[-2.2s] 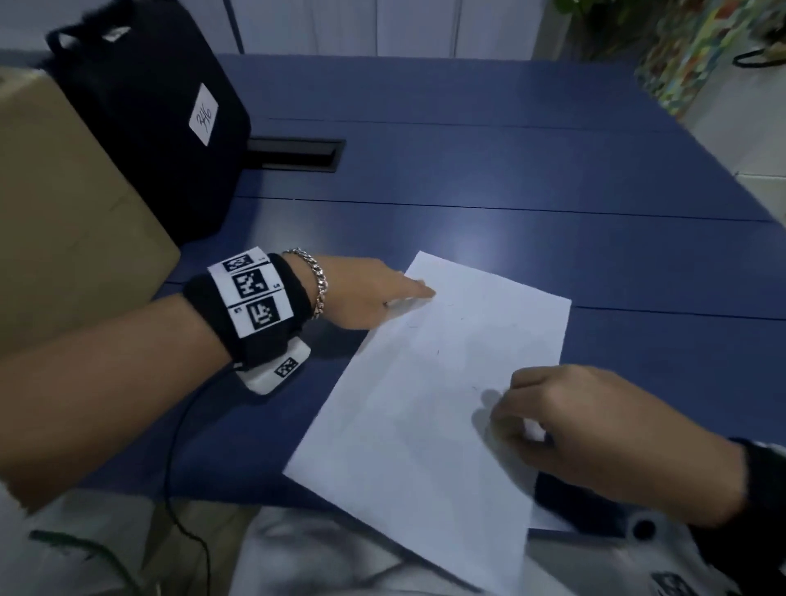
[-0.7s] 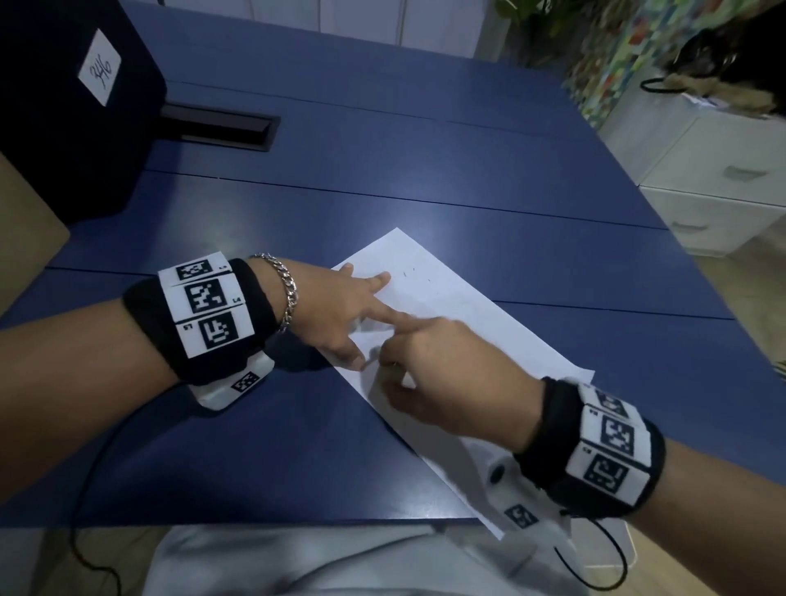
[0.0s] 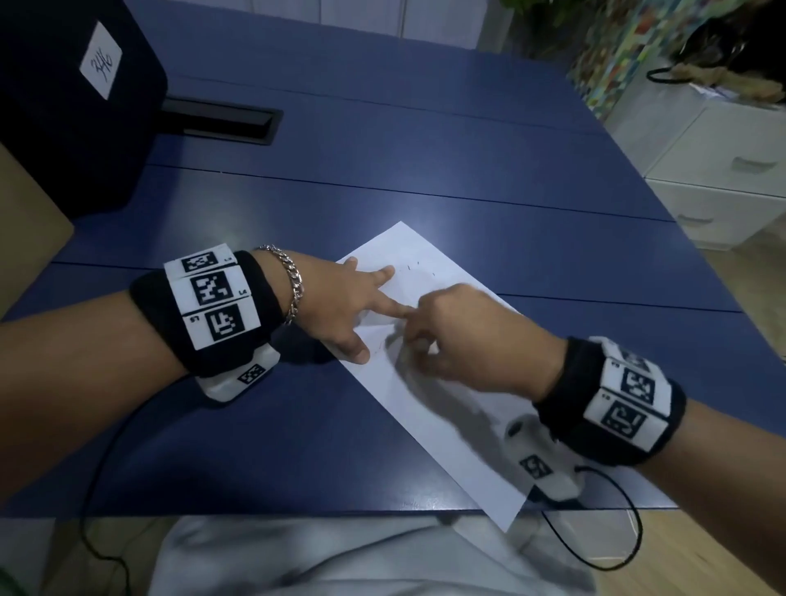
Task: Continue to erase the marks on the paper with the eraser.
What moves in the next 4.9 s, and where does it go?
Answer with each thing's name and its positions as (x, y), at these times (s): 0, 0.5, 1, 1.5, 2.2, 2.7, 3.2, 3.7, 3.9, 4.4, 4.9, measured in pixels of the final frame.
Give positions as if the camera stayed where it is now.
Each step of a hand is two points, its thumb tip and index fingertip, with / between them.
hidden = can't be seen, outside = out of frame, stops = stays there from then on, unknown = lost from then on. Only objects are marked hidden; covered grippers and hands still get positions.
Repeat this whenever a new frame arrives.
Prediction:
white sheet of paper: (450, 356) (448, 356) (448, 357) (450, 357) (448, 356) (447, 356) (431, 376) (424, 391) stops
small white eraser: hidden hidden hidden hidden hidden hidden (529, 375) (484, 356) (453, 323) (456, 315) (428, 353)
left hand: (363, 357)/(416, 310) (363, 359)/(419, 309) (362, 361)/(422, 308) (360, 361)/(424, 303) (359, 362)/(425, 301) (361, 361)/(426, 300) (336, 373)/(407, 308) (390, 399)/(425, 292) (388, 406)/(422, 291) stops
right hand: (421, 355)/(430, 360) (424, 368)/(434, 371) (433, 350)/(441, 358) (439, 356)/(447, 365) (431, 373)/(445, 378) (434, 344)/(448, 349) (526, 384)/(530, 381) (485, 365)/(480, 350) (453, 331)/(449, 323) (459, 322)/(467, 326) (441, 358)/(454, 364)

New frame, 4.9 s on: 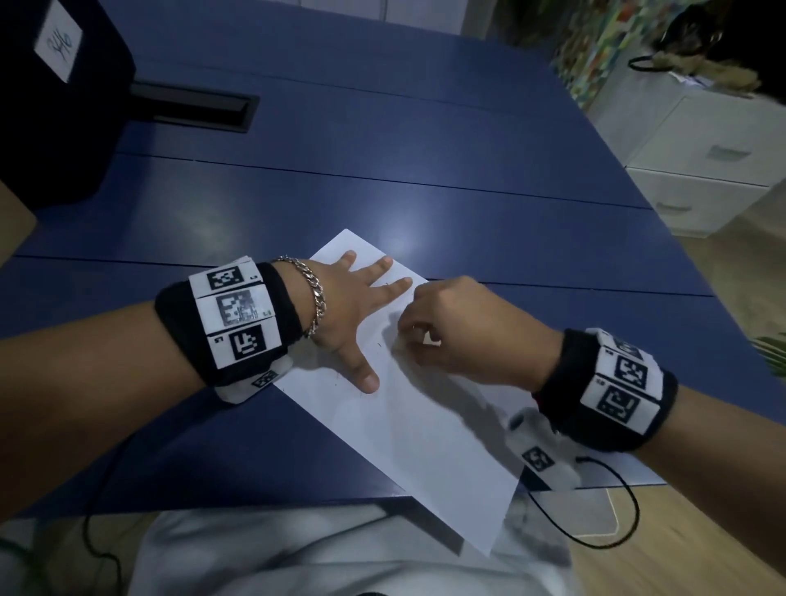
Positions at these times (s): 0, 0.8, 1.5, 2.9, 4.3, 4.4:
white sheet of paper: (405, 377) (373, 366) (371, 367) (372, 367) (384, 379) (385, 380)
small white eraser: (407, 340) (457, 325) (461, 335) (446, 319) (444, 340) (433, 361)
left hand: (368, 394)/(405, 279) (378, 408)/(427, 291) (376, 412)/(428, 289) (374, 412)/(428, 288) (363, 420)/(425, 298) (363, 421)/(425, 299)
right hand: (420, 345)/(432, 351) (456, 334)/(455, 328) (460, 342)/(468, 347) (443, 325)/(448, 327) (449, 346)/(464, 356) (441, 370)/(459, 378)

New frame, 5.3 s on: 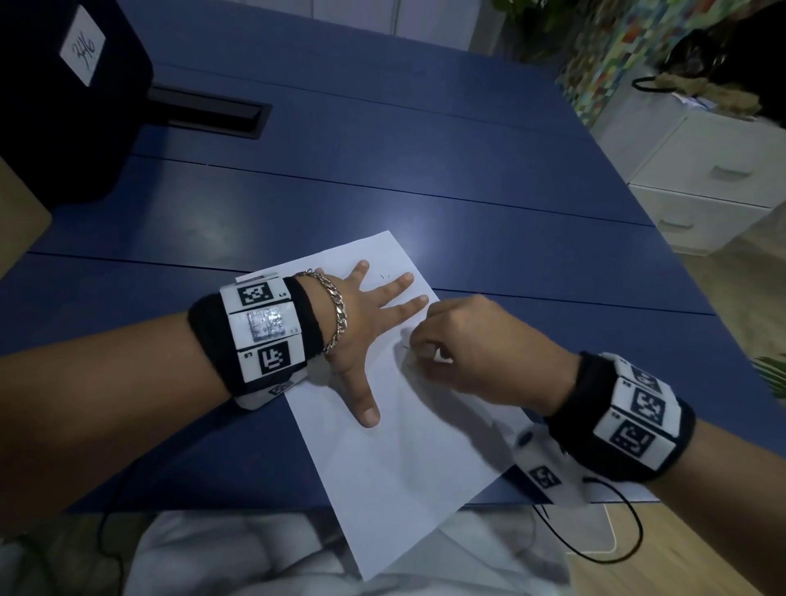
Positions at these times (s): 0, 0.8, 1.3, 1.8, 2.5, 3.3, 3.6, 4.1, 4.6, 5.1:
white sheet of paper: (388, 386) (388, 387) (389, 385) (389, 382) (385, 375) (395, 354) stops
small white eraser: (414, 353) (415, 339) (441, 320) (421, 350) (438, 360) (455, 351) (448, 363) (404, 401) (414, 355) (422, 385)
left hand: (363, 427)/(421, 298) (363, 427)/(421, 301) (343, 425)/(405, 310) (341, 428)/(412, 314) (357, 423)/(409, 307) (356, 418)/(410, 304) (370, 426)/(426, 315) (364, 432)/(426, 314) stops
right hand: (427, 360)/(443, 365) (425, 349)/(436, 355) (445, 326)/(445, 330) (422, 355)/(424, 362) (441, 366)/(460, 375) (454, 355)/(464, 363) (450, 367)/(468, 377) (415, 418)/(426, 419) (427, 370)/(437, 373) (432, 399)/(437, 399)

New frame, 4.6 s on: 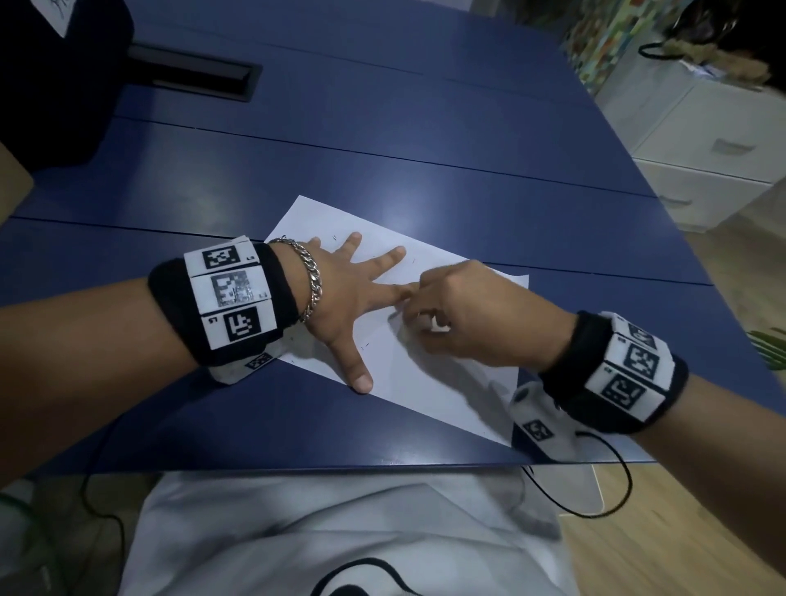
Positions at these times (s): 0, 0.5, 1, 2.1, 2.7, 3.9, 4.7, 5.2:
small white eraser: (413, 321) (420, 350) (425, 347) (461, 270) (437, 349) (443, 332) (485, 309) (487, 355)
left hand: (362, 396)/(423, 285) (362, 396)/(421, 282) (361, 394)/(421, 274) (352, 395)/(418, 276) (366, 395)/(424, 276) (367, 399)/(429, 277) (355, 378)/(411, 237) (341, 357)/(381, 271)
right hand: (425, 336)/(435, 338) (430, 364)/(435, 363) (438, 354)/(438, 351) (459, 275)/(454, 270) (446, 356)/(451, 358) (449, 338)/(461, 346) (484, 319)/(484, 310) (488, 362)/(490, 364)

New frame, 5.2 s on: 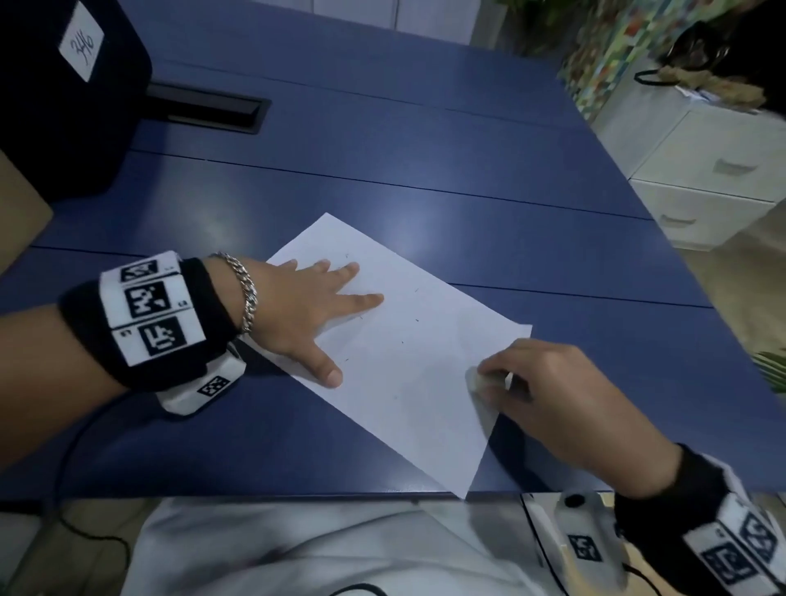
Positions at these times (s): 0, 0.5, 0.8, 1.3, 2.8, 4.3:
white sheet of paper: (383, 343) (396, 345) (397, 345) (396, 343) (398, 339) (392, 362)
small white eraser: (484, 380) (472, 384) (403, 385) (427, 389) (462, 375) (469, 388)
left hand: (340, 381)/(380, 295) (355, 425)/(426, 327) (355, 425)/(426, 325) (356, 424)/(424, 323) (364, 433)/(439, 317) (364, 458)/(438, 324)
right hand: (485, 387)/(487, 388) (473, 389)/(473, 389) (414, 387)/(424, 399) (436, 389)/(449, 400) (466, 382)/(487, 389) (468, 397)/(479, 402)

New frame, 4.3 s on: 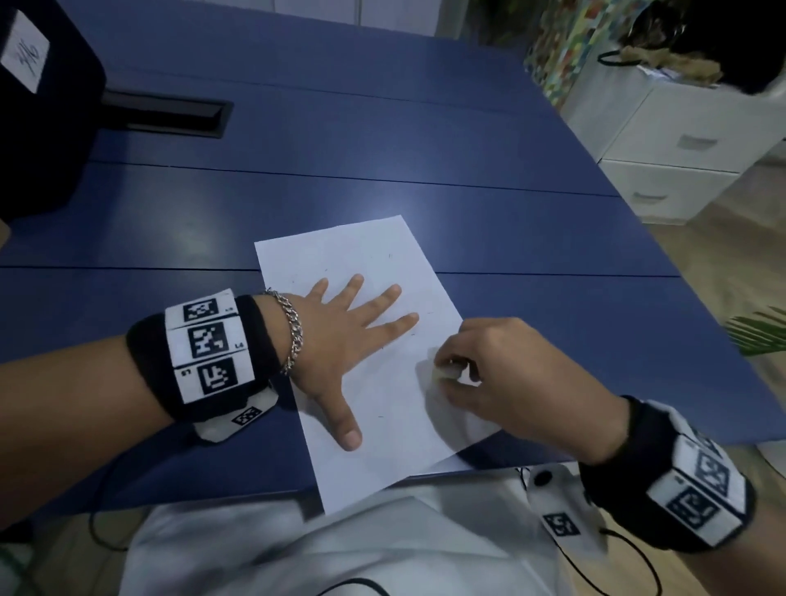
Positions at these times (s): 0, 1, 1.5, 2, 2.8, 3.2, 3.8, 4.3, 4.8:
small white eraser: (446, 372) (408, 400) (467, 376) (436, 353) (446, 356) (456, 377) (535, 360) (543, 360) (471, 333)
left hand: (347, 451)/(413, 313) (353, 456)/(410, 310) (350, 429)/(413, 300) (357, 443)/(416, 304) (354, 445)/(415, 306) (355, 445)/(415, 306) (368, 217)/(371, 184) (334, 246)/(326, 224) (418, 407)/(435, 293)
right hand: (446, 381)/(456, 385) (419, 409)/(436, 416) (469, 385)/(478, 384) (447, 351)/(461, 365) (454, 361)/(473, 370) (462, 382)/(472, 386) (537, 364)/(535, 361) (533, 374)/(529, 349) (474, 336)/(470, 333)

